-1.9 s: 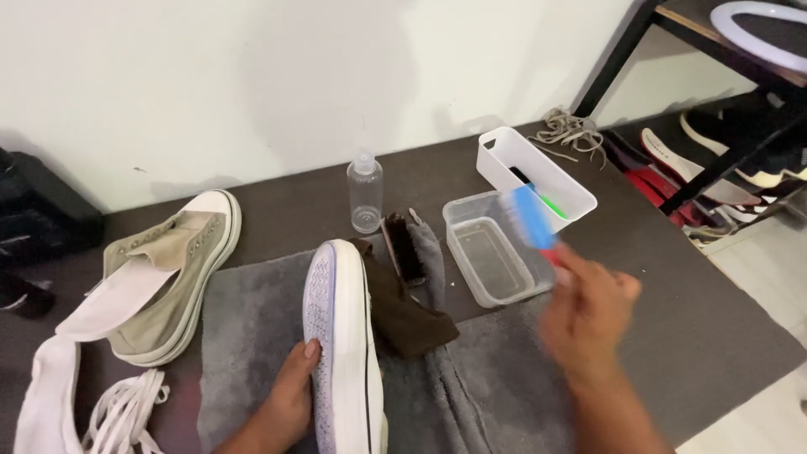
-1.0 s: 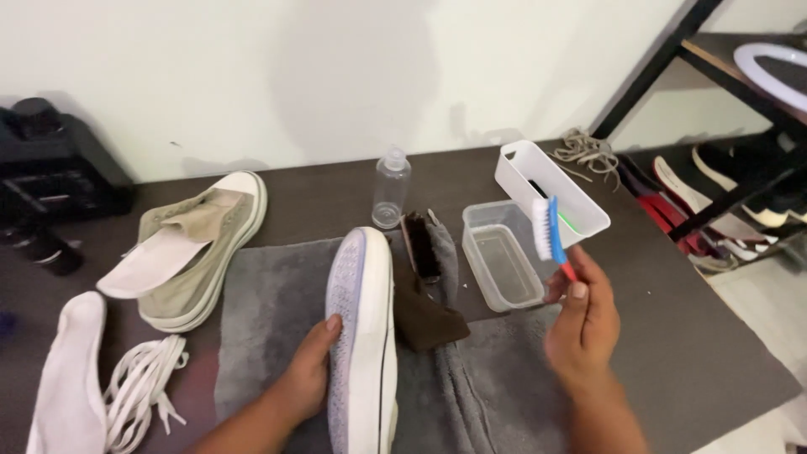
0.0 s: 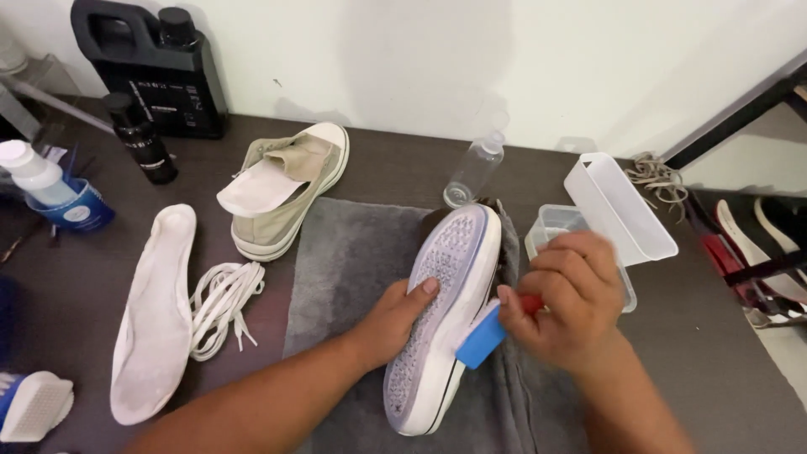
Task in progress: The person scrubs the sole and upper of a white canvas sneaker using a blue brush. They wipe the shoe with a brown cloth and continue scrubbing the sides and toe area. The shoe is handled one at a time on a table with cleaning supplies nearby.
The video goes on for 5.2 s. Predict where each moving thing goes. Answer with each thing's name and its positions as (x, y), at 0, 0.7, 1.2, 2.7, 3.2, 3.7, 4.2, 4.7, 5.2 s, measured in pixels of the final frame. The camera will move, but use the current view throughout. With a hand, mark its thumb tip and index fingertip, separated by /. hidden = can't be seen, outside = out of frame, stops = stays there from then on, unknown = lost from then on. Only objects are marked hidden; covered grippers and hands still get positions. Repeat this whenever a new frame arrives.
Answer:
blue scrub brush with red handle: (497, 322) (513, 321) (470, 400) (460, 399) (496, 347) (526, 312) (468, 416) (504, 343) (500, 354)
left hand: (434, 281)/(460, 295) (448, 292)/(465, 296) (452, 300)/(465, 307) (458, 308)/(467, 305) stops
right hand: (502, 286)/(526, 290) (523, 290)/(542, 298) (472, 369)/(488, 374) (462, 379)/(471, 379) (512, 320)/(511, 330) (533, 296)/(536, 311) (449, 394)/(476, 389) (508, 308)/(530, 322) (510, 321)/(528, 334)

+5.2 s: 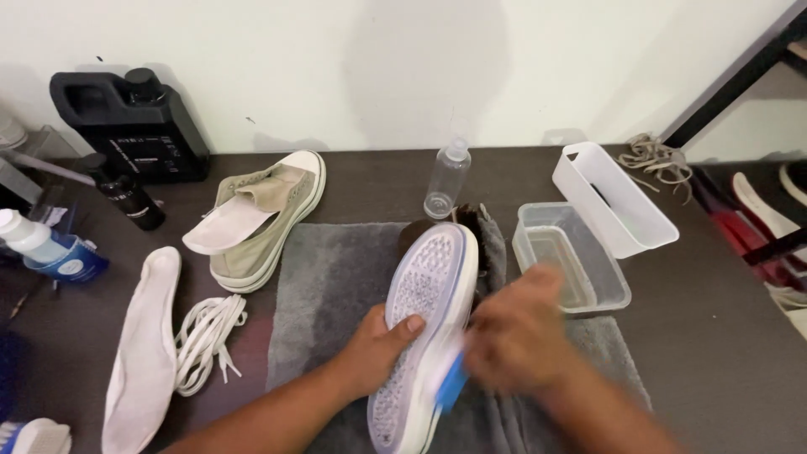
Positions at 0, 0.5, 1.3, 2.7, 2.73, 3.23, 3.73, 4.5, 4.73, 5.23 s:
blue scrub brush with red handle: (459, 367) (448, 406) (453, 401) outside outside (435, 444) (462, 371) (463, 342) (435, 417) (478, 322)
right hand: (466, 332)/(488, 343) (421, 439)/(448, 418) (460, 370)/(454, 380) (463, 406)/(445, 406) (450, 423)/(434, 423) (449, 428)/(447, 422) (460, 367)/(469, 365) (477, 315)/(488, 323) (444, 387)/(448, 393) (479, 311)/(501, 324)

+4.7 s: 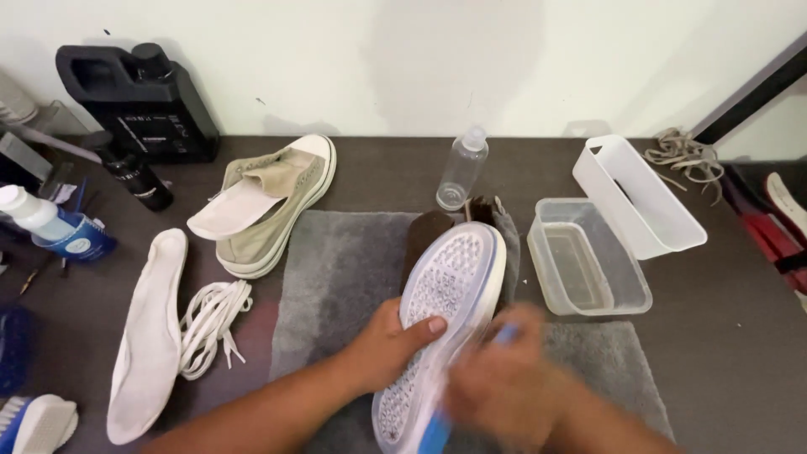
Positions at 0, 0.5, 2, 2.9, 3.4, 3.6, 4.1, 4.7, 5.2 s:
white canvas sneaker: (439, 335) (433, 333) (433, 335) (432, 327) (423, 314) (427, 315) (438, 323) (433, 331) (439, 334)
blue scrub brush with red handle: (441, 421) (492, 325) (488, 352) (455, 371) (460, 376) (490, 390) (479, 377) (498, 333) (445, 420)
left hand: (442, 323)/(455, 316) (439, 318)/(450, 305) (436, 327)/(451, 311) (437, 328)/(445, 317) (421, 321)/(422, 317) (430, 316)/(432, 312) (439, 330)/(445, 327) (439, 320)/(447, 312) (442, 324)/(451, 308)
right hand: (453, 391)/(457, 398) (493, 313)/(515, 328) (484, 343)/(504, 344) (457, 372)/(457, 380) (456, 397)/(446, 392) (486, 353)/(492, 354) (451, 403)/(456, 410) (500, 314)/(518, 325) (454, 405)/(453, 414)

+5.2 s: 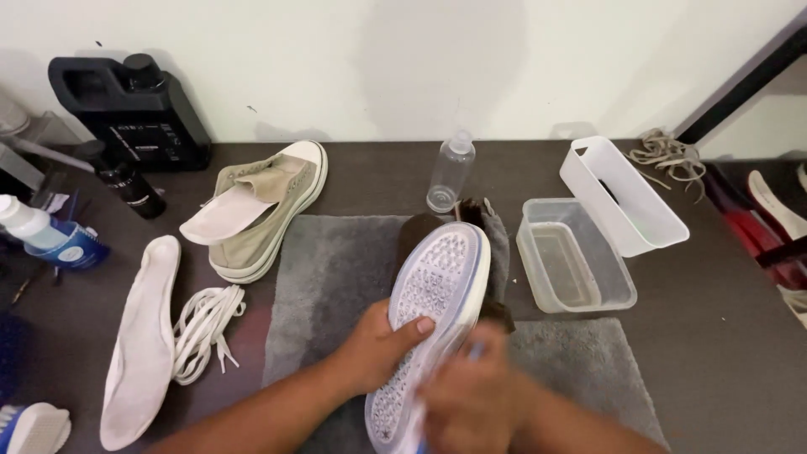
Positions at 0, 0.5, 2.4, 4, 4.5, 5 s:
blue scrub brush with red handle: (435, 416) (436, 434) outside (452, 405) (441, 411) (434, 434)
right hand: (443, 401)/(443, 411) (436, 414)/(434, 394) (429, 446)/(428, 438) (466, 389)/(476, 397) (451, 383)/(472, 384) (442, 391)/(456, 385)

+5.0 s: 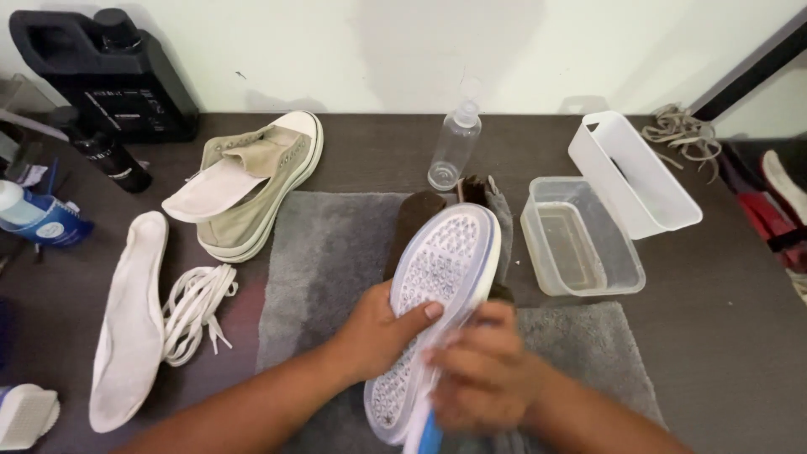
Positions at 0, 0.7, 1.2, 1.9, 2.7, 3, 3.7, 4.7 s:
white canvas sneaker: (432, 318) (405, 304) (383, 291) (377, 291) (380, 297) (375, 293) (384, 288) (369, 292)
blue scrub brush with red handle: (431, 422) (530, 354) (585, 362) (581, 377) (577, 394) stops
brown cloth: (416, 221) (416, 221) (416, 221) (416, 221) (368, 257) (321, 287) (392, 405) (433, 431)
left hand: (439, 307)/(442, 297) (395, 281)/(417, 282) (355, 259)/(402, 262) (333, 248)/(396, 264) (349, 250)/(399, 258) (378, 281)/(391, 265) (362, 282)/(399, 276) (355, 266)/(356, 229)
right hand: (441, 381)/(456, 374) (560, 327)/(564, 333) (587, 379)/(588, 363) (450, 337)/(454, 268) (428, 295)/(395, 238) (353, 317)/(308, 248) (408, 451)/(368, 405) outside

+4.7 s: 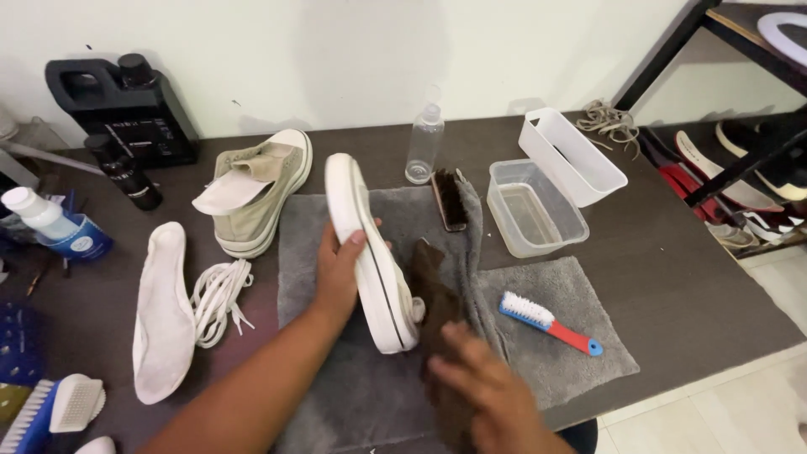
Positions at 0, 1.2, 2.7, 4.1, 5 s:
white canvas sneaker: (375, 259) (387, 265) (391, 259) (391, 269) (393, 275)
blue scrub brush with red handle: (550, 324) (550, 324) (562, 314) (459, 314) (498, 287)
brown cloth: (441, 334) (473, 254) (434, 230) stops
left hand: (362, 235)/(358, 210) (357, 225)/(399, 223) (358, 248)/(414, 225) (390, 264)/(416, 256) (393, 271)/(420, 265)
right hand: (477, 411)/(435, 365) (466, 241)/(504, 218) (568, 327)/(566, 306) (481, 297)/(479, 301) (508, 277)/(513, 283)

